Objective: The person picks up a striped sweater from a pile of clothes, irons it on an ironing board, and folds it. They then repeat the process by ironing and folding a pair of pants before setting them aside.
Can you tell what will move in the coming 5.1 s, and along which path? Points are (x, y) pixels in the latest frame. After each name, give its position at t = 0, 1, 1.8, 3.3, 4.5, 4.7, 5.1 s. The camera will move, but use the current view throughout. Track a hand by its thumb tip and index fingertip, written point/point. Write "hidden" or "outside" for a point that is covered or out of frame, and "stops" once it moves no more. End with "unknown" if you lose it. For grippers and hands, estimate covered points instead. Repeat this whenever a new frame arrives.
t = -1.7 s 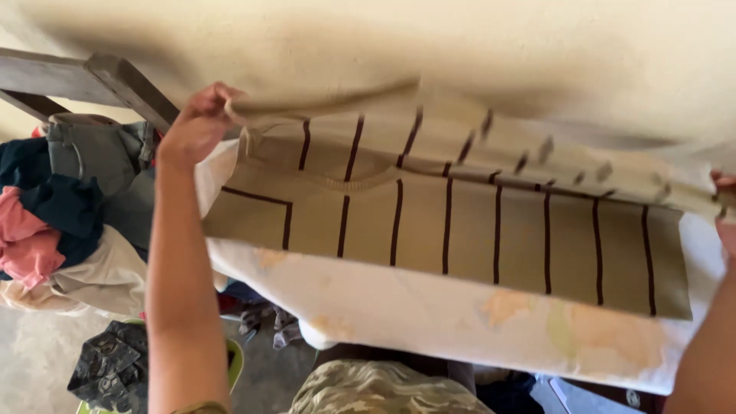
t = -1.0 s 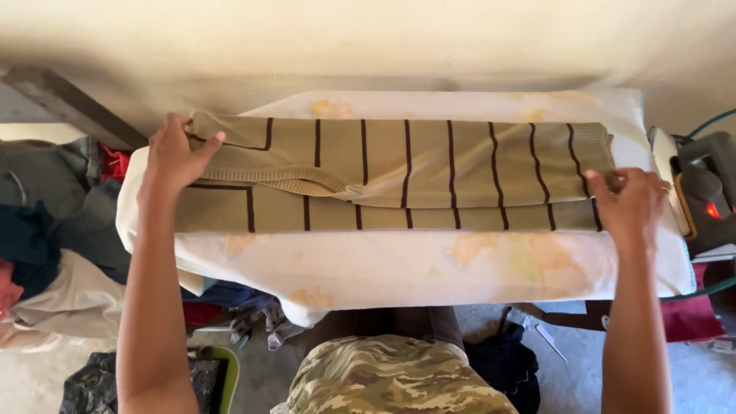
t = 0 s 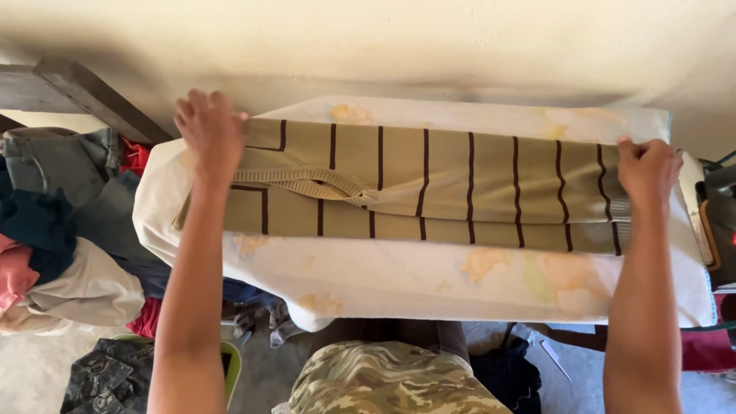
khaki striped sweater: (414, 184) (409, 175) (394, 179) stops
grey iron with teal cord: (713, 213) (713, 213) (713, 213) (688, 243) (487, 168) (474, 161) (450, 174)
left hand: (247, 111)/(229, 112) (377, 192)/(364, 170) (427, 183)/(411, 137) (711, 231)/(731, 230) (494, 153)/(501, 125) (445, 141)/(444, 110) (250, 162)/(221, 137)
right hand: (623, 142)/(638, 158) (603, 163)/(627, 162) (666, 258)/(693, 258) (640, 318)/(637, 309) (610, 191)/(630, 176) (494, 129)/(505, 111) (426, 151)/(473, 145)

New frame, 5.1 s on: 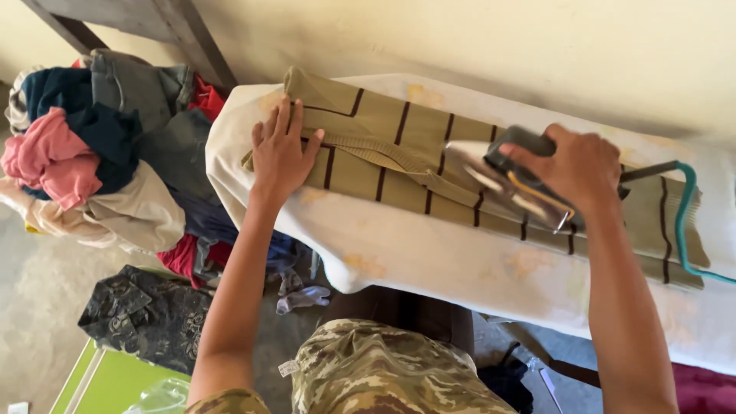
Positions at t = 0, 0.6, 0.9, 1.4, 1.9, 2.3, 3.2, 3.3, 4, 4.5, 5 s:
grey iron with teal cord: (517, 178) (415, 144) (359, 118) (334, 87) (408, 149) (442, 181) (607, 177) (614, 185) (632, 204) (664, 250) (729, 262)
left hand: (324, 129)/(302, 100) (291, 121)/(275, 102) (281, 123)/(272, 108) (277, 125)/(272, 110) (274, 121)/(274, 115) (282, 126)/(276, 112) (434, 153)/(409, 111) (443, 157)/(420, 115) (495, 184)/(484, 135) (496, 188)/(487, 136) (518, 228)/(518, 168)
right hand: (501, 151)/(544, 156) (392, 117)/(441, 117) (325, 92)/(378, 86) (300, 54)/(353, 57) (380, 125)/(431, 125) (421, 161)/(474, 159) (593, 146)/(643, 158) (602, 160)/(650, 172) (624, 183)/(673, 201) (656, 235)/(707, 237) (732, 230)/outside

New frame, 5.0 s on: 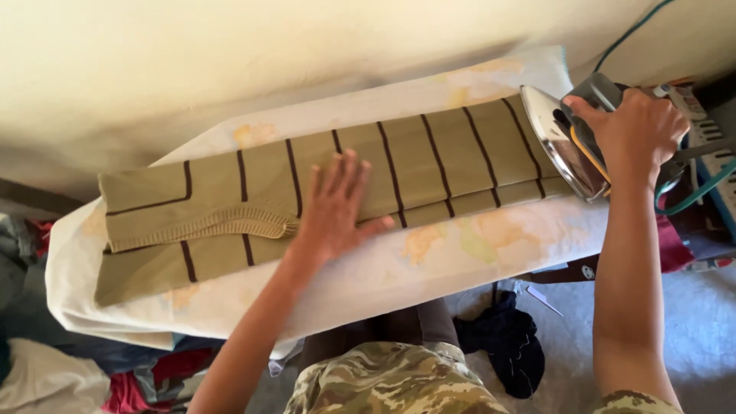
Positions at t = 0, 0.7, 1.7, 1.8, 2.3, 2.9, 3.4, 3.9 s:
khaki striped sweater: (333, 184) (333, 184) (356, 179) (361, 179) (269, 181) (269, 178) (262, 181) (340, 176)
grey iron with teal cord: (581, 138) (620, 135) (617, 151) hidden hidden hidden hidden hidden
left hand: (390, 211)/(363, 156) (511, 209)/(517, 162) (598, 133)/(584, 109) (601, 134)/(588, 91) (187, 231)/(182, 211) (163, 189)/(125, 179) (160, 206)/(142, 178) (269, 193)/(248, 155)
right hand: (568, 111)/(622, 118) (608, 102)/(655, 123) (489, 96)/(466, 84) (451, 92)/(441, 76) (178, 171)/(188, 125) (340, 150)/(352, 124) (342, 159)/(340, 120) (422, 150)/(430, 117)

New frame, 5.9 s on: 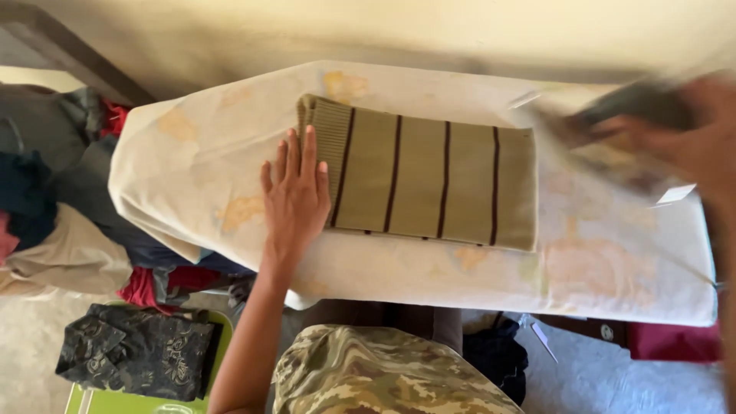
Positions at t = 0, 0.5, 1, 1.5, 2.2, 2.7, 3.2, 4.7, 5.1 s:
khaki striped sweater: (420, 176) (420, 176) (420, 176) (420, 176) (420, 176) (420, 176) (414, 177) (392, 178) (387, 186)
grey iron with teal cord: hidden (390, 143) (495, 138) (491, 219) (383, 211) (560, 161) (613, 168) (613, 168) (605, 167)
left hand: (325, 165)/(308, 129) (315, 166)/(278, 139) (317, 171)/(315, 135) (312, 168)/(310, 135) (281, 180)/(265, 136) (401, 192)/(383, 146) (349, 144)/(285, 114) (280, 214)/(282, 197) (294, 211)/(267, 175)

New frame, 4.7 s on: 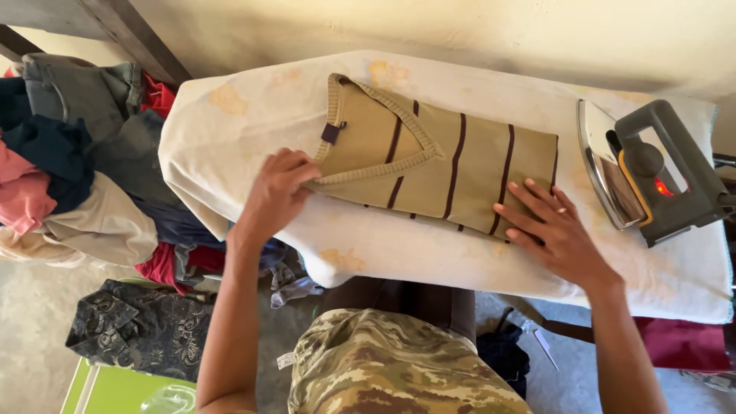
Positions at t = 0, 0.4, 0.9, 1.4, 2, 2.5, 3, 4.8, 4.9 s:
khaki striped sweater: (437, 161) (439, 165) (419, 165) (430, 166) (430, 166) (430, 166) (430, 166) outside outside
grey iron with teal cord: (644, 170) (634, 171) (532, 202) (392, 202) (477, 200) (448, 128) (440, 120) hidden hidden
left hand: (316, 194)/(321, 177) (333, 190)/(309, 153) (312, 182)/(295, 155) (280, 171)/(264, 150) (358, 173)/(326, 140) (377, 177)/(337, 139) (381, 180)/(340, 142) (136, 331)/(47, 337) (108, 363)/(39, 359)
right hand: (515, 233)/(507, 203) (650, 140)/(694, 135) (556, 173)/(590, 169) (367, 196)/(412, 176) (455, 190)/(505, 174) (424, 91)/(466, 89) (414, 81)/(458, 72) (97, 213)/(86, 217) (70, 260)/(60, 260)

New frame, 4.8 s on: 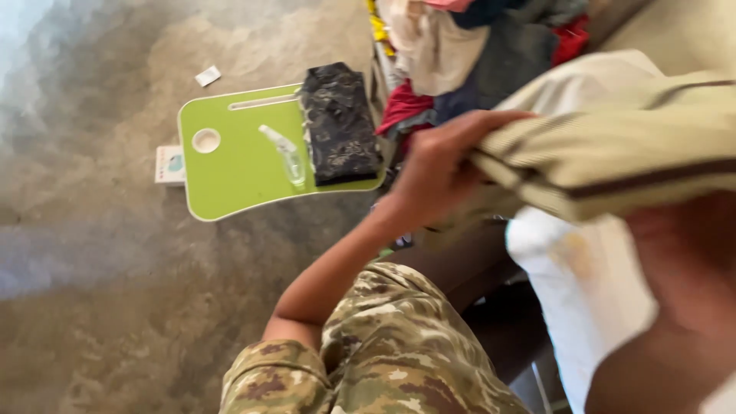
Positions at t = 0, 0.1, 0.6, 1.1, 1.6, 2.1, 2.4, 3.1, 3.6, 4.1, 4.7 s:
khaki striped sweater: (609, 149) (524, 116) (349, 69) (314, 6) (316, 75) (327, 99) (327, 99) (327, 99) (327, 99) (327, 99) hidden
dark teal garment: (495, 12) (495, 12) (495, 12) (495, 12) (495, 12) (495, 12) (495, 12) outside outside (648, 227) (689, 257)
pink garment: (449, 3) (449, 3) (449, 3) (449, 3) (449, 3) (449, 3) (449, 3) outside outside outside hidden
left hand: (501, 167)/(523, 117) (431, 148)/(452, 105) (314, 103)/(346, 111) (326, 62)/(326, 57) (331, 147)/(320, 152) (344, 158)/(333, 168) (396, 85)/(379, 81) outside (626, 125)/(643, 46) (647, 303)/(693, 299) (655, 326)/(731, 340)
right hand: (722, 124)/(667, 103) (627, 110)/(590, 92) (387, 73)/(386, 73) (357, 74)/(354, 68) (372, 179)/(370, 183) (400, 139)/(399, 141) (488, 31)/(493, 34) outside outside outside outside

